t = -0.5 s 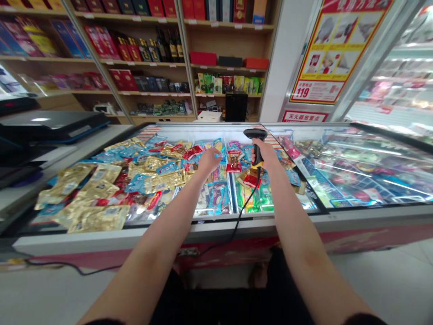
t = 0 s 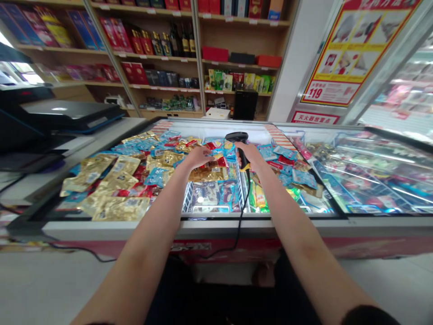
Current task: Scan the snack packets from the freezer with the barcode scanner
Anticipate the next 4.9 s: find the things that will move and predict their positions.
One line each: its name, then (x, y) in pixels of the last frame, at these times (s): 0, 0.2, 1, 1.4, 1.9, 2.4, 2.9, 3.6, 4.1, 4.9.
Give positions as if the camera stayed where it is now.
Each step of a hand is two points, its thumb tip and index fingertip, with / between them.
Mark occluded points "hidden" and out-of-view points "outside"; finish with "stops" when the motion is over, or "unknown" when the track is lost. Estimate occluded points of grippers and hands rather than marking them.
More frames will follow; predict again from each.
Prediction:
black and yellow barcode scanner: (239, 145) (227, 148) (228, 148) (224, 150) (223, 151) (223, 151) (224, 151) (268, 143) (282, 141) (235, 146)
red snack packet: (217, 163) (219, 162) (200, 140) (197, 139) (197, 139) (196, 138) (198, 140) (240, 142) (259, 161) hidden
left hand: (213, 159)/(213, 157) (218, 167)/(215, 163) (204, 145)/(198, 140) (200, 142)/(193, 139) (200, 142)/(193, 139) (199, 142)/(193, 139) (201, 143)/(194, 140) (239, 145)/(234, 140) (258, 154)/(258, 146) (205, 147)/(198, 142)
right hand: (234, 145)/(237, 150) (221, 147)/(226, 152) (222, 149)/(228, 156) (220, 155)/(227, 160) (220, 156)/(227, 162) (218, 157)/(228, 162) (220, 156)/(228, 162) (261, 142)/(266, 146) (275, 141)/(280, 143) (229, 147)/(234, 151)

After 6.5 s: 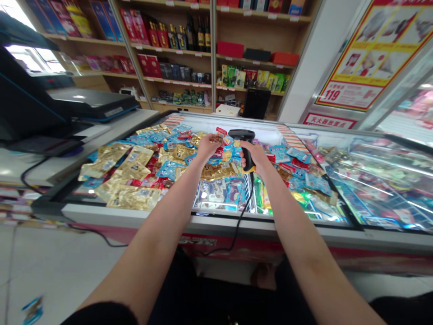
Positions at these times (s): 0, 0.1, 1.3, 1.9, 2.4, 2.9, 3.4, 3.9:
black and yellow barcode scanner: (244, 144) (244, 144) (252, 146) (297, 140) (284, 145) (260, 149) (237, 152) (244, 151)
red snack packet: (218, 137) (219, 137) hidden (271, 147) (265, 157) hidden hidden hidden
gold snack packet: hidden hidden (199, 142) (199, 142) (199, 142) (199, 142) (207, 145) hidden
right hand: (239, 143)/(241, 149) (238, 143)/(241, 149) (247, 145)/(249, 150) (289, 136)/(292, 142) (278, 142)/(281, 147) (254, 148)/(257, 152) (230, 153)/(235, 157) (237, 150)/(242, 154)

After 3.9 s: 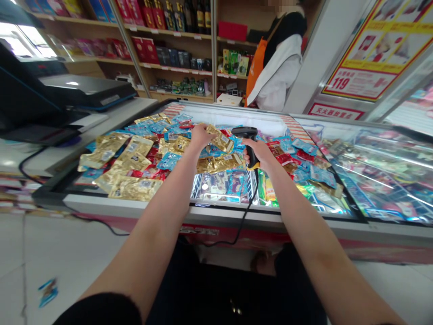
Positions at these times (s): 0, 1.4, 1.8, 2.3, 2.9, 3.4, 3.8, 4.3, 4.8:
black and yellow barcode scanner: (248, 142) (255, 140) (257, 140) (259, 138) (258, 139) (257, 139) (270, 138) (306, 135) (298, 135)
gold snack packet: hidden (225, 136) (227, 136) (224, 132) (225, 132) (225, 132) (252, 137) (293, 144) (289, 145)
right hand: (240, 141)/(245, 145) (250, 141)/(252, 145) (250, 140)/(254, 144) (251, 139)/(256, 144) (252, 139)/(255, 144) (251, 140)/(256, 146) (263, 138)/(266, 142) (300, 133)/(303, 137) (292, 134)/(295, 138)

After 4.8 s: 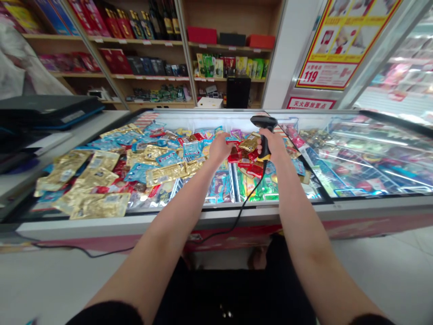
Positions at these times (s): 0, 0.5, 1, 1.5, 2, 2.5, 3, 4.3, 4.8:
black and yellow barcode scanner: (264, 131) (238, 136) (216, 141) (222, 138) (220, 138) (220, 139) (238, 135) (236, 139) (218, 140)
blue snack packet: hidden hidden (197, 145) (204, 138) (205, 137) (204, 138) hidden hidden hidden
left hand: (231, 143)/(231, 137) (198, 146)/(189, 144) (198, 151)/(186, 144) (198, 144)/(196, 140) stops
right hand: (258, 131)/(261, 134) (231, 136)/(235, 139) (210, 142)/(215, 145) (217, 137)/(219, 141) (214, 138)/(217, 142) (214, 138)/(217, 142) (232, 134)/(236, 138) (230, 139)/(233, 144) (213, 141)/(217, 145)

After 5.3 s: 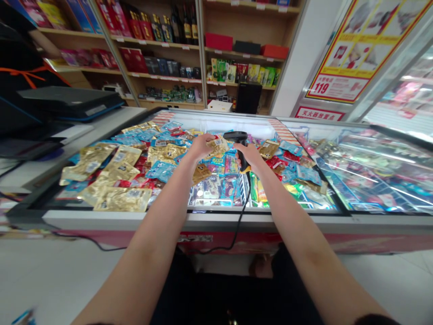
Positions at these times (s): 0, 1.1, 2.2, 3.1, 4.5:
black and yellow barcode scanner: (239, 145) (238, 145) (237, 146) (280, 137) (234, 142)
gold snack packet: (216, 148) (210, 140) (209, 140) (257, 138) (263, 149)
left hand: (213, 151)/(216, 142) (213, 141)/(208, 137) (212, 141)/(206, 136) (252, 146)/(254, 138) (211, 144)/(211, 141)
right hand: (231, 145)/(238, 150) (231, 148)/(238, 153) (232, 148)/(238, 153) (273, 137)/(277, 140) (229, 144)/(234, 147)

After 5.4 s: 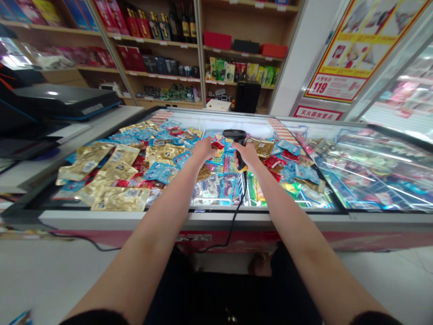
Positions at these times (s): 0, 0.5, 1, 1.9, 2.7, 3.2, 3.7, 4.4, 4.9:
black and yellow barcode scanner: (237, 144) (237, 143) (236, 144) (230, 148) (235, 147) (267, 140) (277, 138) (251, 145) (228, 148)
red snack packet: (216, 148) (216, 151) (208, 134) (204, 131) (212, 135) (239, 138) (253, 145) hidden hidden
left hand: (215, 152)/(214, 143) (216, 148)/(212, 145) (210, 142)/(207, 136) (208, 140)/(204, 134) (215, 141)/(212, 137) (240, 143)/(237, 137) (252, 149)/(255, 148) (226, 159)/(227, 152) (198, 178)/(200, 163)
right hand: (231, 145)/(236, 148) (229, 145)/(236, 148) (228, 146)/(234, 150) (225, 153)/(232, 156) (229, 151)/(235, 153) (260, 140)/(264, 144) (270, 137)/(275, 141) (244, 146)/(250, 150) (222, 151)/(229, 154)

